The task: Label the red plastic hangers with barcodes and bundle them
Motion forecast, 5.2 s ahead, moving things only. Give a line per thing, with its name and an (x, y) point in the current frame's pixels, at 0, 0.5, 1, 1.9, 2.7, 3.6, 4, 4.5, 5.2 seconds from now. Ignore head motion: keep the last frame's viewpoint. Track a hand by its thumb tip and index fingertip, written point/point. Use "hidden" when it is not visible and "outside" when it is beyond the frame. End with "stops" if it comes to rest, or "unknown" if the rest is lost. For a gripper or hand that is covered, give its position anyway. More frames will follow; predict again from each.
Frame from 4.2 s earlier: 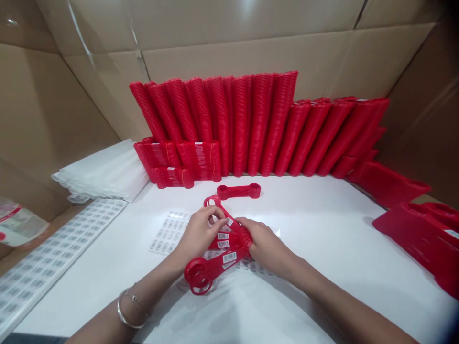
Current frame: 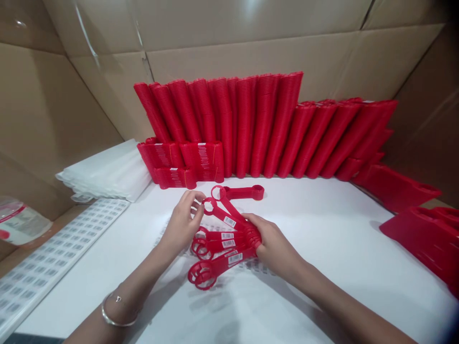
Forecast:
small barcode sticker sheet: (211, 245) (211, 245) (188, 238) (172, 229) (172, 229) (189, 229) (187, 227) (177, 221) (177, 221)
white barcode label: hidden hidden hidden hidden hidden hidden (179, 208) (227, 223) (227, 223)
left hand: (204, 205)/(208, 203) (208, 228)/(219, 205) (188, 215)/(194, 215) (226, 222)/(228, 226) (211, 209)/(207, 203) (185, 210)/(194, 205) (186, 207)/(186, 209) (226, 220)/(229, 224) (226, 221)/(227, 220)

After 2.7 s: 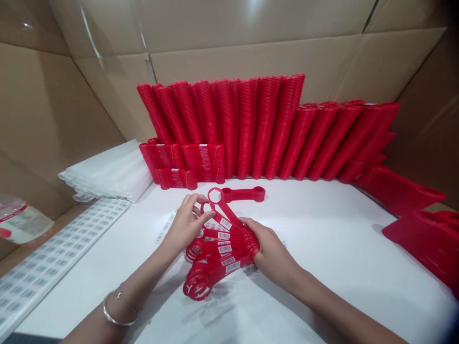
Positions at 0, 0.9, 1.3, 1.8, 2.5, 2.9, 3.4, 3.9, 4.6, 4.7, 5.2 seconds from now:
bunch of red plastic hangers: (225, 250) (226, 247) (227, 247) (227, 249) (227, 252) (226, 249) (230, 241) (227, 246) (229, 246) (228, 246) (229, 242)
small barcode sticker sheet: (168, 231) (189, 230) (187, 228) (177, 222) (177, 222) (177, 222) (177, 222) (187, 227) (175, 220) stops
white barcode label: hidden hidden (179, 208) (228, 224) (227, 225) (226, 223) hidden hidden hidden hidden hidden
left hand: (212, 211)/(208, 204) (185, 211)/(194, 206) (187, 208)/(186, 210) (226, 221)/(229, 225) (226, 223)/(227, 221) (210, 210)/(210, 203) (205, 230)/(216, 214) (185, 208)/(191, 206) (223, 221)/(223, 226) stops
right hand: (249, 245)/(231, 221) (252, 244)/(232, 223) (252, 245)/(233, 225) (252, 246)/(232, 225) (251, 248)/(229, 224) (253, 245)/(232, 220) (256, 239)/(238, 215) (254, 243)/(233, 222) (252, 242)/(233, 218) (253, 244)/(233, 219) (253, 241)/(236, 217)

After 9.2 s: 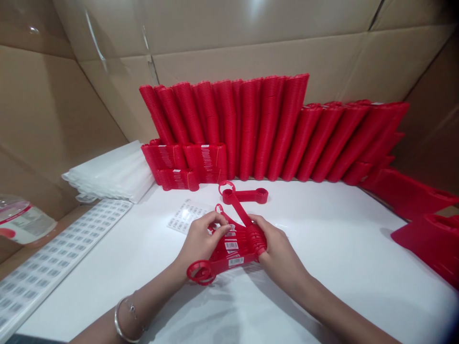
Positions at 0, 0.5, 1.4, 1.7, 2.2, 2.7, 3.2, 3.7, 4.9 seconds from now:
bunch of red plastic hangers: (232, 247) (231, 248) (227, 256) (227, 259) (226, 261) (225, 261) (224, 266) (227, 259) (229, 263)
white barcode label: (232, 227) (231, 227) (228, 233) (227, 237) (223, 236) (221, 240) (221, 247) (225, 242) hidden
white barcode label: hidden hidden hidden hidden hidden hidden hidden (182, 179) (234, 228)
left hand: (229, 225)/(229, 230) (231, 224)/(231, 228) (231, 229)/(227, 226) (231, 233)/(222, 218) (222, 236)/(220, 235) (213, 243)/(211, 254) (185, 201)/(191, 201) (181, 179)/(180, 181) (233, 224)/(232, 229)
right hand: (259, 245)/(239, 219) (257, 246)/(237, 218) (251, 250)/(231, 222) (252, 252)/(230, 224) (247, 247)/(228, 221) (249, 251)/(225, 225) (250, 256)/(225, 238) (251, 251)/(228, 233) (253, 253)/(229, 236)

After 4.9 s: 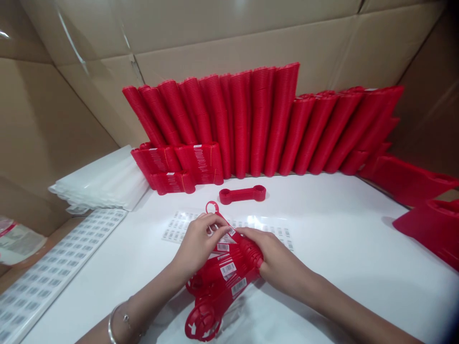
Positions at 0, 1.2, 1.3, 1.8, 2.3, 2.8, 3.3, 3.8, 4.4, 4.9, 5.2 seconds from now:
bunch of red plastic hangers: (228, 269) (229, 268) (229, 269) (228, 273) (227, 274) (229, 271) (234, 279) (233, 281) (231, 278) (229, 285) (233, 285)
left hand: (230, 227)/(230, 232) (232, 227)/(229, 231) (232, 226)/(229, 231) (230, 226)/(227, 228) (226, 228)/(222, 214) (222, 262)/(217, 272) (230, 284)/(237, 280) (233, 279)/(242, 274) (232, 292)/(241, 266) (203, 316)/(237, 282) (206, 312)/(241, 282)
right hand: (253, 256)/(226, 241) (257, 257)/(228, 239) (257, 258)/(228, 240) (250, 257)/(223, 238) (248, 258)/(221, 240) (249, 253)/(228, 233) (249, 250)/(232, 231) (250, 245)/(232, 230) (246, 251)/(229, 235) (242, 258)/(228, 242) (245, 255)/(231, 241)

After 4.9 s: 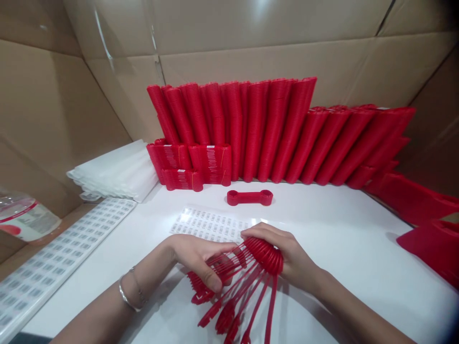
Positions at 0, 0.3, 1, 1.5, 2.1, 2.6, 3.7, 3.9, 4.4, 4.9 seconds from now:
bunch of red plastic hangers: (241, 277) (246, 276) (252, 265) (254, 261) (250, 251) (254, 260) (229, 180) (229, 186) stops
left hand: (218, 302)/(247, 276) (223, 297)/(253, 276) (237, 290)/(252, 267) (249, 294)/(259, 232) (232, 274)/(238, 236) (231, 278)/(238, 246) (217, 172)/(217, 174) (219, 175)/(217, 176) (220, 184)/(220, 178) (219, 185)/(220, 178)
right hand: (254, 254)/(241, 237) (257, 251)/(246, 237) (264, 236)/(252, 225) (265, 232)/(253, 221) (273, 246)/(255, 231) (283, 271)/(272, 246) (240, 176)/(240, 179) (239, 184)/(240, 187) (241, 181)/(242, 184) (262, 198)/(259, 190)

